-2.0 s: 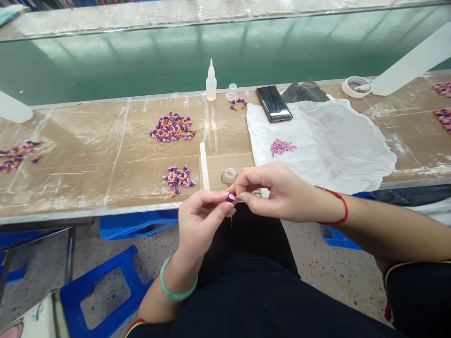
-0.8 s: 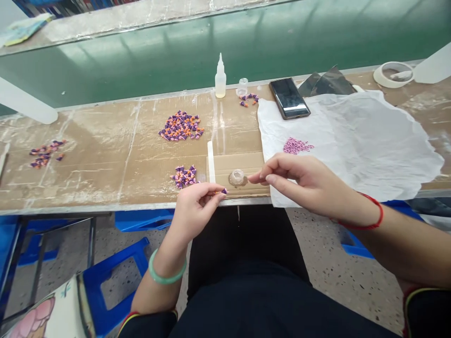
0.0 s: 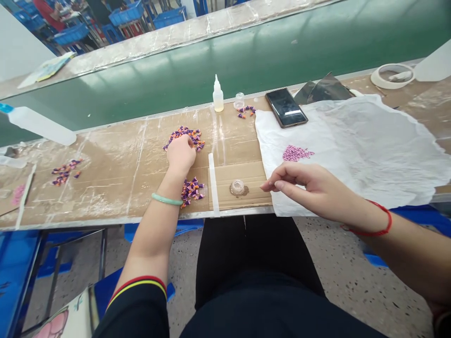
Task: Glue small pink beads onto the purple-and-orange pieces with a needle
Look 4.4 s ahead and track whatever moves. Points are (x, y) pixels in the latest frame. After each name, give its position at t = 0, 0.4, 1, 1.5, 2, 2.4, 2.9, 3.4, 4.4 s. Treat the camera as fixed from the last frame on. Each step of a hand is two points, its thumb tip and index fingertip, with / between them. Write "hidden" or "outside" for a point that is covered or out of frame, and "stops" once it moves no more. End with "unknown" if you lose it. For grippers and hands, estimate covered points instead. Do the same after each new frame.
purple-and-orange piece: hidden (195, 157) (203, 171) (219, 200) (261, 218) (276, 224) (267, 220) (262, 212) (258, 218)
left hand: (193, 149)/(194, 146) (192, 157)/(195, 158) (206, 171)/(199, 169) (222, 196)/(214, 202) (264, 208)/(259, 196) (279, 211)/(276, 188) (275, 208)/(272, 202) (262, 199)/(258, 210) (266, 203)/(260, 213)
right hand: (274, 183)/(271, 190) (294, 173)/(293, 180) (299, 164)/(294, 168) (290, 163)/(288, 169) (283, 173)/(286, 179) (280, 189)/(288, 195) (277, 199)/(276, 208) (264, 202)/(262, 203) (267, 205)/(270, 214)

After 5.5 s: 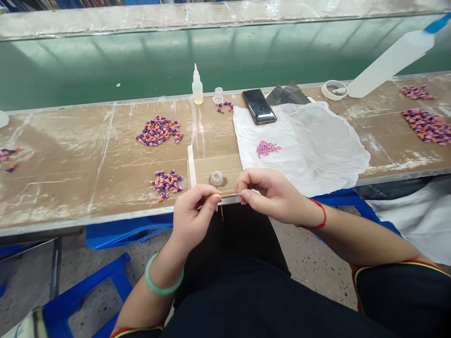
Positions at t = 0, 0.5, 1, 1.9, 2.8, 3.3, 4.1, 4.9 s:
purple-and-orange piece: hidden (206, 198) (200, 197) (202, 201) (216, 206) (215, 204) (178, 182) hidden
thin needle: (235, 194) hidden hidden (213, 197) (223, 206) hidden hidden hidden
left hand: (219, 192)/(221, 199) (209, 201)/(209, 201) (206, 198)/(204, 201) (206, 206)/(200, 203) (223, 212)/(215, 208) (223, 211)/(215, 209) (178, 183)/(179, 186) (173, 143)/(177, 140)
right hand: (241, 193)/(246, 200) (226, 174)/(231, 175) (221, 173)/(227, 175) (214, 196)/(218, 200) (229, 202)/(231, 212) (226, 202)/(229, 211) (253, 174)/(242, 180) (275, 161)/(267, 167)

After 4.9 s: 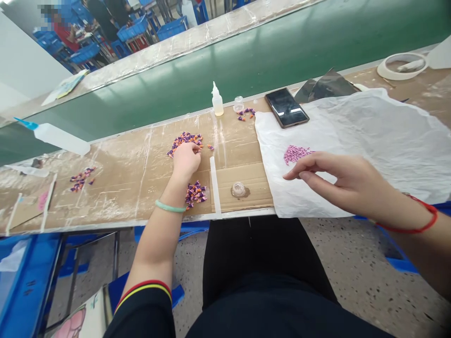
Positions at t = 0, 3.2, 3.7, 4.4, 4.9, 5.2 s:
purple-and-orange piece: (197, 149) hidden (250, 241) (255, 242) (257, 254) (257, 251)
thin needle: hidden hidden hidden (256, 232) (261, 243) hidden
right hand: (301, 173)/(291, 179) (262, 195)/(261, 200) (251, 222)/(249, 226) (264, 228)/(265, 234) (272, 236)/(278, 252) (270, 240)/(260, 242)

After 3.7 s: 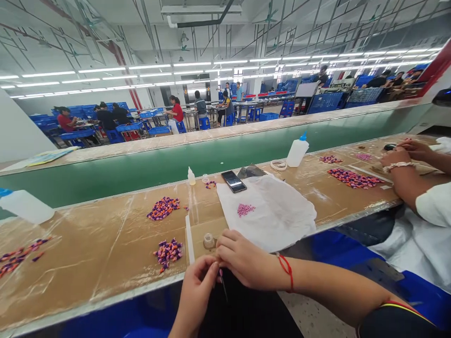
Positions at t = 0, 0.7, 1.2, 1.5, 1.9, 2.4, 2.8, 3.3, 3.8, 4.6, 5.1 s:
purple-and-orange piece: (220, 275) (221, 266) (221, 271) (222, 270) (215, 264) (208, 257) (203, 253) (202, 259) (202, 257) (202, 259) (210, 263)
thin needle: hidden (220, 255) (222, 260) hidden hidden hidden (211, 244) hidden hidden (207, 256) hidden
left hand: (222, 261)/(221, 274) (219, 258)/(218, 268) (225, 253)/(221, 265) (224, 249)/(218, 264) (215, 252)/(220, 266) (215, 254)/(221, 262) (201, 245)/(203, 249) (206, 261)/(204, 260) (205, 258)/(205, 259) (205, 262)/(201, 258) (214, 271)/(209, 264)
right hand: (221, 261)/(220, 266) (223, 250)/(225, 255) (227, 253)/(231, 263) (226, 255)/(223, 262) (222, 254)/(226, 255) (220, 255)/(223, 256) (214, 243)/(218, 249) (215, 234)/(217, 238) (217, 235)/(216, 240) (209, 255)/(215, 258) (217, 260)/(222, 267)

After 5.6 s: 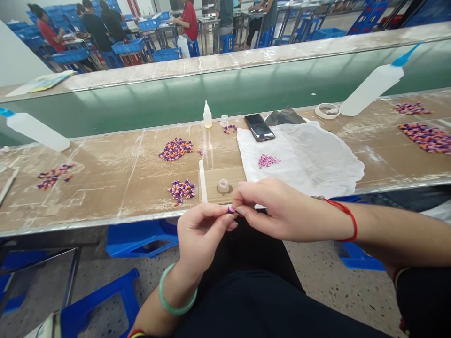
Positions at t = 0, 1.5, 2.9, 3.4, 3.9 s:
purple-and-orange piece: (200, 153) (201, 152) hidden hidden (204, 198)
left hand: (233, 213)/(230, 212) (197, 151)/(201, 151) unknown
right hand: (240, 209)/(247, 217) (255, 180)/(256, 184) (258, 159)/(262, 158) (258, 158)/(262, 158) (261, 157)/(266, 159)

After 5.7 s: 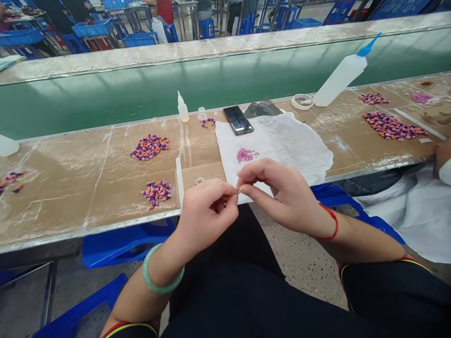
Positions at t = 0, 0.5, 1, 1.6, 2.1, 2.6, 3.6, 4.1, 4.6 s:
purple-and-orange piece: hidden (235, 206) (231, 206) (210, 204) (197, 202) (189, 204) (190, 206) (197, 207) (200, 206)
thin needle: (238, 191) (237, 198) (234, 199) (230, 200) (210, 186) (206, 191) (198, 204) (203, 206) hidden
left hand: (232, 195)/(234, 207) (237, 201)/(233, 208) (235, 197)/(226, 207) (222, 198)/(223, 211) (195, 202)/(196, 204) (193, 206)/(193, 205) (194, 211)/(188, 206) (200, 213)/(196, 210) (201, 212)/(197, 209)
right hand: (244, 186)/(241, 187) (245, 195)/(246, 205) (239, 198)/(238, 208) (234, 200)/(236, 206) (214, 185)/(219, 190) (205, 180)/(209, 182) (203, 203)/(204, 207) (208, 205)/(209, 213) (207, 205)/(208, 215)

